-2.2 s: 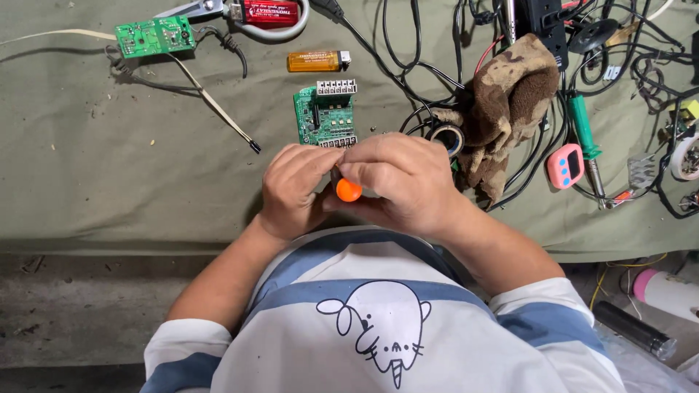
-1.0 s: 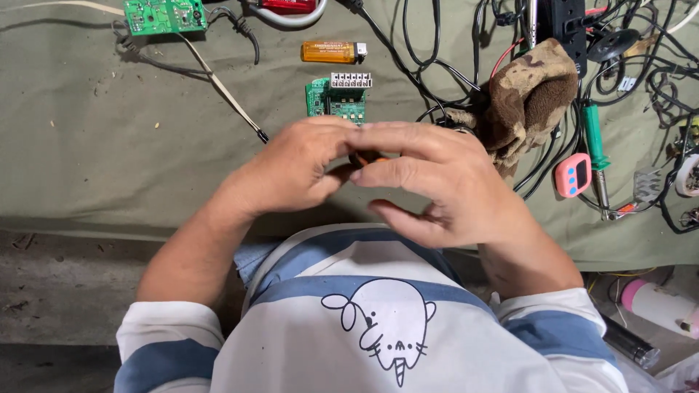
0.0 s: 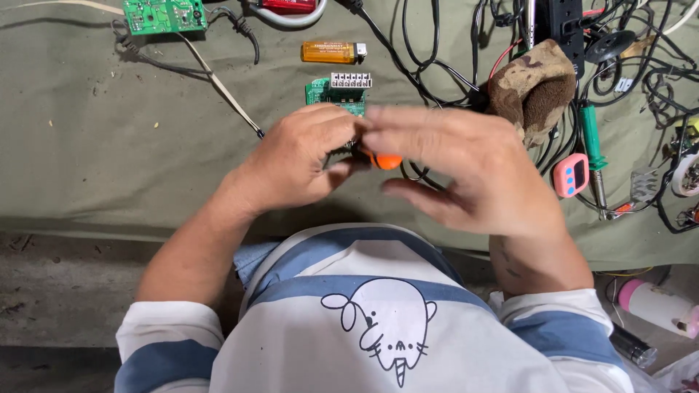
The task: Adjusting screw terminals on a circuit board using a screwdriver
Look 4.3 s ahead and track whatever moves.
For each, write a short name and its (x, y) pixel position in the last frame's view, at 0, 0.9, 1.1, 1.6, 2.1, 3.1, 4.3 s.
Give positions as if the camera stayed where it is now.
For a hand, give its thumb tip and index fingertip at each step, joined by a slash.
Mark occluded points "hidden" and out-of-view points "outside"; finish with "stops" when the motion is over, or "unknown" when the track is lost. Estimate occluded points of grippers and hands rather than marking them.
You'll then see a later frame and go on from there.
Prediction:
orange and black screwdriver: (374, 155) (368, 162) (366, 167) (391, 171) (411, 165) (415, 166) (378, 180)
left hand: (358, 157)/(360, 145) (360, 164)/(377, 139) (346, 168)/(368, 150) (342, 166)/(366, 143) (339, 156)/(339, 136) stops
right hand: (385, 187)/(368, 141) (354, 187)/(369, 158) (377, 178)/(357, 165) (364, 201)/(364, 185) (420, 187)/(410, 191) (457, 187)/(421, 178) (378, 233)/(371, 223)

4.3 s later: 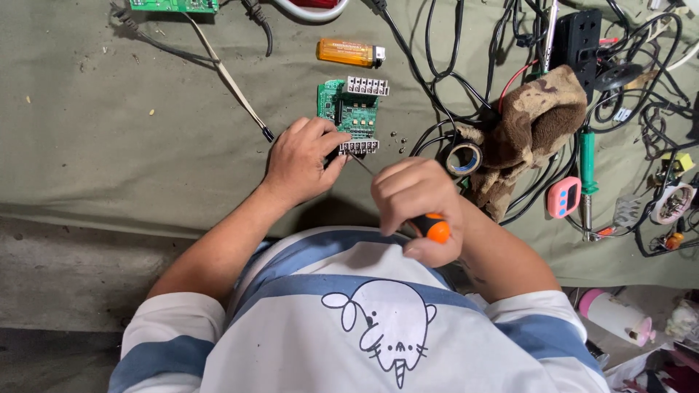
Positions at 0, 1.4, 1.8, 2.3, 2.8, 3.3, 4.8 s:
orange and black screwdriver: (401, 202) (398, 198) (379, 201) (372, 182) (525, 197) (518, 217) (458, 201)
left hand: (344, 157)/(347, 140) (345, 150)/(350, 153) (343, 153)/(353, 142) (349, 150)/(354, 141) (370, 164)/(376, 150) (402, 140)/(398, 145) (344, 154)/(339, 154)
right hand: (401, 261)/(387, 244) (363, 213)/(337, 237) (351, 235)/(329, 245) (363, 236)/(331, 242) (594, 202)/(576, 200) (529, 214)/(512, 209) (520, 212)/(475, 194)

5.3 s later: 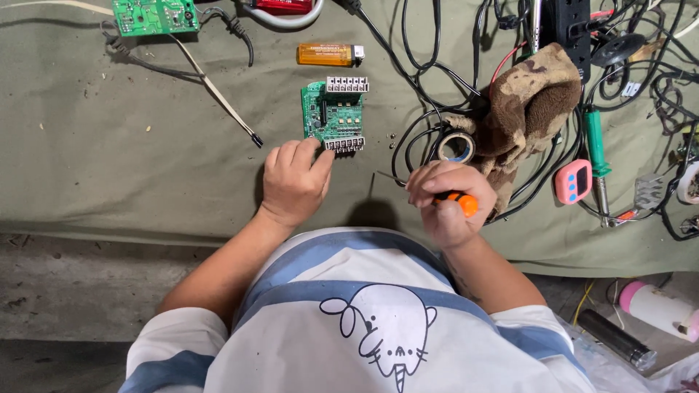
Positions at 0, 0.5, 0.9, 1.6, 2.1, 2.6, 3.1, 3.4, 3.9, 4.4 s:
orange and black screwdriver: (435, 194) (434, 199) (428, 194) (435, 195) (425, 207) (437, 212) (456, 203) (449, 199) (447, 196) (444, 196)
left hand: (328, 154)/(327, 156) (326, 154)/(321, 166) (320, 158)/(317, 160) (325, 157)/(329, 156) (325, 156)/(327, 157) (331, 169)/(330, 166) (332, 185)/(335, 185) (334, 192)/(337, 190) (337, 196)/(338, 189) (337, 198)/(338, 190)
right hand: (446, 206)/(428, 191) (425, 204)/(415, 191) (405, 188)/(406, 182) (415, 192)/(413, 185) (401, 205)/(400, 199) (414, 214)/(410, 201) (534, 200)/(505, 186) (535, 200)/(492, 186) (536, 191)/(493, 180) (529, 191)/(487, 180)

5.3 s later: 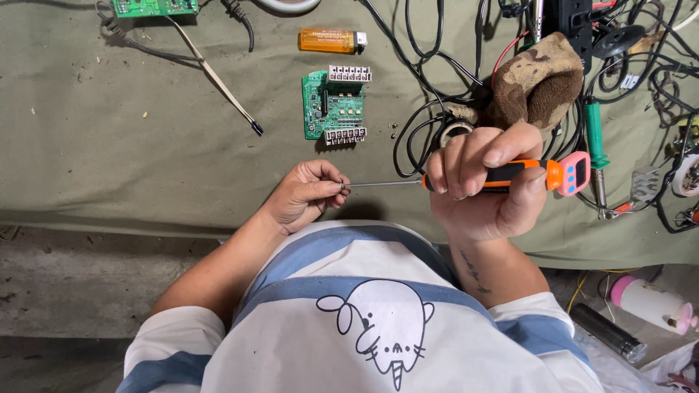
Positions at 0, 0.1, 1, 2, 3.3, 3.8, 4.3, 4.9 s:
orange and black screwdriver: (453, 180) (453, 181) (452, 184) (446, 185) (415, 136) (417, 135) (419, 139) (412, 139)
small metal terminal screw: (345, 187) (345, 187) (347, 187) (348, 173) (329, 145) stops
left hand: (339, 187)/(340, 180) (338, 187)/(340, 181) (341, 188)/(341, 182) (338, 177)/(340, 162) (328, 148)/(320, 129) (329, 148)/(321, 132) stops
right hand: (543, 175)/(497, 163) (543, 174)/(497, 165) (538, 183)/(492, 172) (499, 200)/(473, 188) (458, 124)/(446, 115) (463, 122)/(450, 116) (463, 125)/(450, 118) (452, 127)/(437, 124)

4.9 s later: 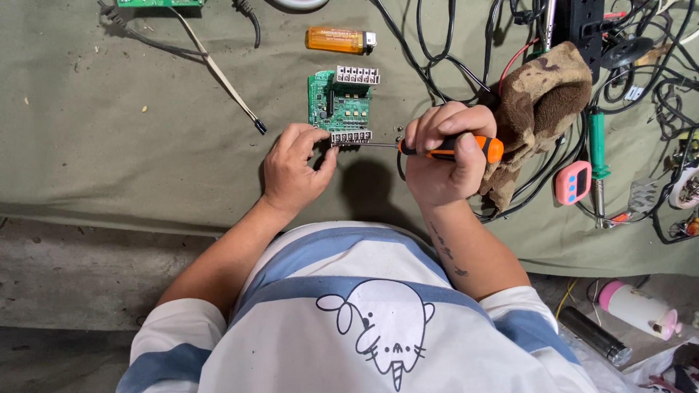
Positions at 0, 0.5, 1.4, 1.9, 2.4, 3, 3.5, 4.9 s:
orange and black screwdriver: (424, 147) (394, 192) (404, 196) (401, 198) (407, 195) (407, 191) (407, 186) (406, 169)
right hand: (465, 137)/(449, 133) (382, 209)/(380, 187) (383, 188)/(387, 191) (384, 188)/(386, 192) (391, 185)/(390, 190) (387, 179)/(389, 186) (385, 182)/(388, 184) (379, 165)/(390, 173)

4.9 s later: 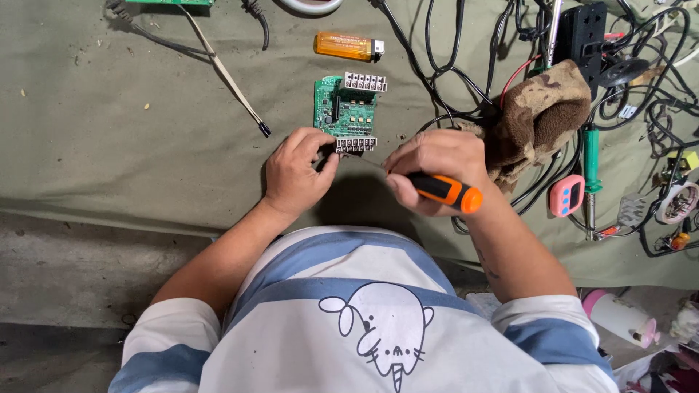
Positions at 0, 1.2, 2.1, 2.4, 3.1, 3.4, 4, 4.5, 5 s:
orange and black screwdriver: (413, 180) (406, 196) (414, 189) (416, 187) (417, 188) (420, 182) (422, 184) (426, 187) (416, 194)
right hand: (387, 175)/(397, 183) (384, 190)/(390, 195) (392, 183)/(395, 189) (397, 179)/(402, 189) (399, 175)/(402, 186) (413, 166)/(417, 180) (415, 165)/(418, 179) (418, 173)/(422, 182) (406, 179)/(408, 189)

